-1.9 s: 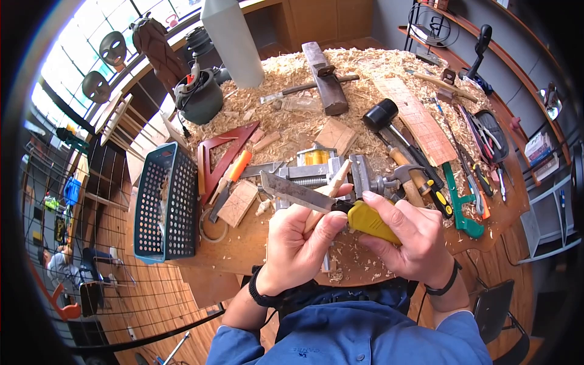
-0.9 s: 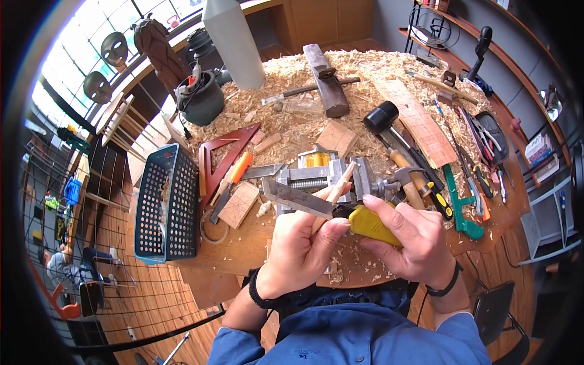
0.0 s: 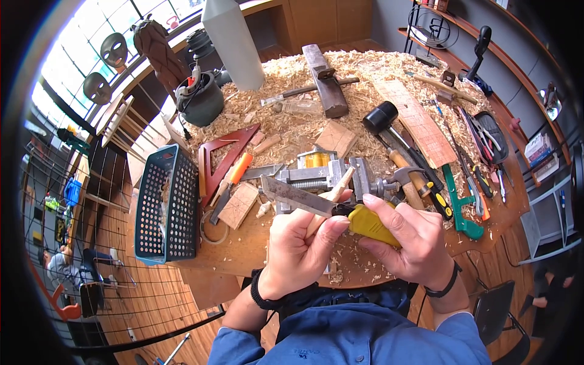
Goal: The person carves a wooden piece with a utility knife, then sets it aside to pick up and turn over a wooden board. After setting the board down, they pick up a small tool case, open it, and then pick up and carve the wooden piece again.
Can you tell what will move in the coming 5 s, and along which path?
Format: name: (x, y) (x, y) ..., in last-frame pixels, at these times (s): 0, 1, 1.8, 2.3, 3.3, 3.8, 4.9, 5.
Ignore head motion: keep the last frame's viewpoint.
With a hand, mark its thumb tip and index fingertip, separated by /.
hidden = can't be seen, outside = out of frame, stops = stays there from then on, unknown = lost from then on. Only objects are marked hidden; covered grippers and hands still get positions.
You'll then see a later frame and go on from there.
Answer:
left hand: (343, 223)/(343, 192) (344, 223)/(349, 201) (346, 220)/(342, 202) (347, 220)/(336, 213) (349, 220)/(331, 221) (349, 223)/(340, 193) (351, 220)/(327, 224) (350, 220)/(329, 219)

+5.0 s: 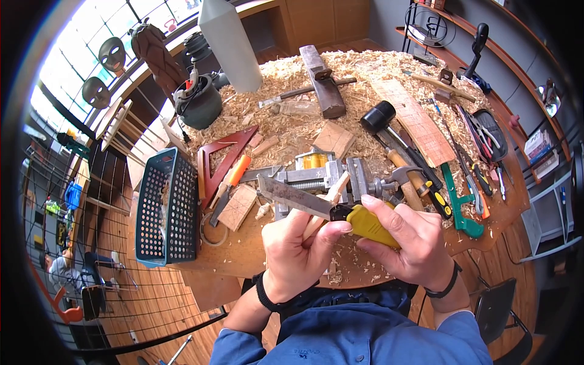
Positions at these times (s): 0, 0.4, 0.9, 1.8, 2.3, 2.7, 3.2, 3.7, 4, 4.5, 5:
yellow utility knife: (345, 214) (344, 215) (345, 214) (336, 206) (397, 210) (391, 216) (364, 214) (357, 214) (359, 211) (347, 187) (365, 184)
small tapered wooden stick: (328, 200) (328, 200) (328, 200) (266, 179) (251, 175) (211, 172) (221, 176) (239, 174) (253, 172) (283, 168) (265, 160)
left hand: (346, 221)/(326, 220) (347, 222)/(332, 210) (346, 223)/(326, 217) (267, 190)/(286, 190) (251, 192)/(274, 176) (219, 192)/(229, 184) (230, 194)/(242, 187) unknown
right hand: (361, 246)/(367, 195) (360, 247)/(367, 195) (361, 245)/(368, 195) (361, 249)/(361, 223) (392, 273)/(420, 295) (389, 286)/(408, 294) (374, 292)/(376, 284) (345, 291)/(339, 306) (371, 267)/(356, 250) (369, 214)/(371, 168) (390, 203)/(388, 164)

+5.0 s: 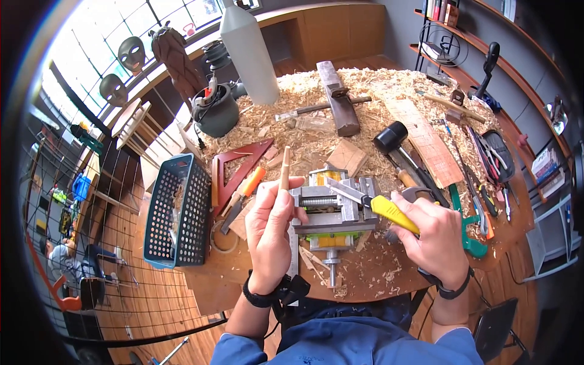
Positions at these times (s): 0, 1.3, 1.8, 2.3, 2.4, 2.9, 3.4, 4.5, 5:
yellow utility knife: (376, 203) (415, 186) (390, 211) (391, 199) (392, 200) (369, 222) (365, 226) stops
small tapered wooden stick: (285, 176) (374, 205) (375, 232) (342, 203) (344, 203) (340, 196) (348, 203) stops
left hand: (283, 193)/(298, 178) (311, 214)/(302, 216) (362, 247)/(366, 221) (341, 225)/(347, 189) (338, 225)/(347, 192) (340, 233)/(344, 192) (347, 239)/(347, 198) (351, 238)/(343, 195) (351, 236)/(343, 196)
right hand: (398, 223)/(399, 186) (401, 216)/(409, 212) (391, 234)/(394, 221) (392, 233)/(407, 199) (392, 234)/(406, 201) (383, 246)/(392, 210) (382, 249)/(392, 212) (377, 255)/(386, 216) (376, 255)/(387, 214)

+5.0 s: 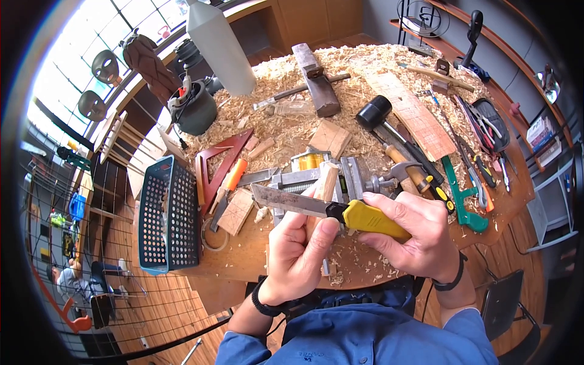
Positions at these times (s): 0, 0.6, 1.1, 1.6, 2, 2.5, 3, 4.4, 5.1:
yellow utility knife: (343, 213) (342, 214) (340, 215) (343, 212) (341, 215) (342, 212) hidden (345, 211) (354, 216)
left hand: (331, 223)/(320, 180) (331, 220)/(323, 179) (330, 219)/(324, 180) (334, 217)/(330, 181) (335, 222)/(331, 188) (335, 221)/(328, 196) (338, 221)/(333, 190) (329, 217)/(337, 177) unknown

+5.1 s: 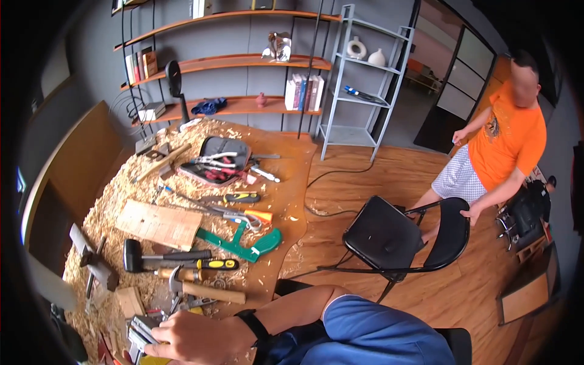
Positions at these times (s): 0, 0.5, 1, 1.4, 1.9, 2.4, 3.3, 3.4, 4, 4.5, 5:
yellow utility knife: outside outside outside outside outside outside outside outside outside outside (144, 340)
small tapered wooden stick: outside outside (135, 364) (140, 364) outside outside outside outside outside outside outside

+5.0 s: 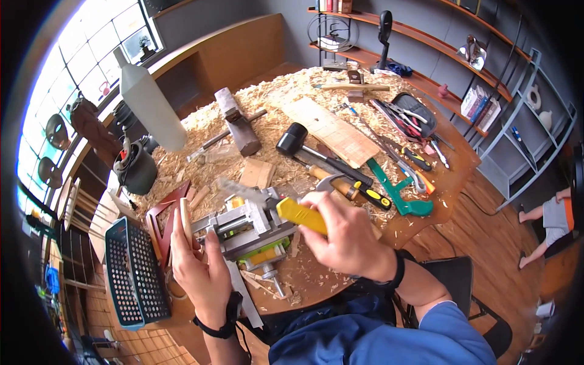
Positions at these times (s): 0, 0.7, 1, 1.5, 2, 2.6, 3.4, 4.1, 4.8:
yellow utility knife: (281, 207) (302, 206) (291, 211) (271, 231) (272, 244) (269, 242) stops
small tapered wooden stick: (187, 223) (199, 234) (203, 242) (219, 238) (250, 227) (249, 226) (251, 226) (253, 225) (253, 230)
left hand: (207, 232)/(183, 212) (200, 243)/(204, 227) (207, 239)/(217, 236) (226, 240)/(233, 214) (264, 255)/(252, 214) (259, 243)/(254, 213) (259, 244)/(251, 217) (260, 245)/(252, 218) (258, 245)/(261, 238)
right hand: (304, 225)/(307, 200) (321, 223)/(316, 203) (309, 234)/(308, 205) (279, 255)/(277, 205) (285, 260)/(277, 222) stops

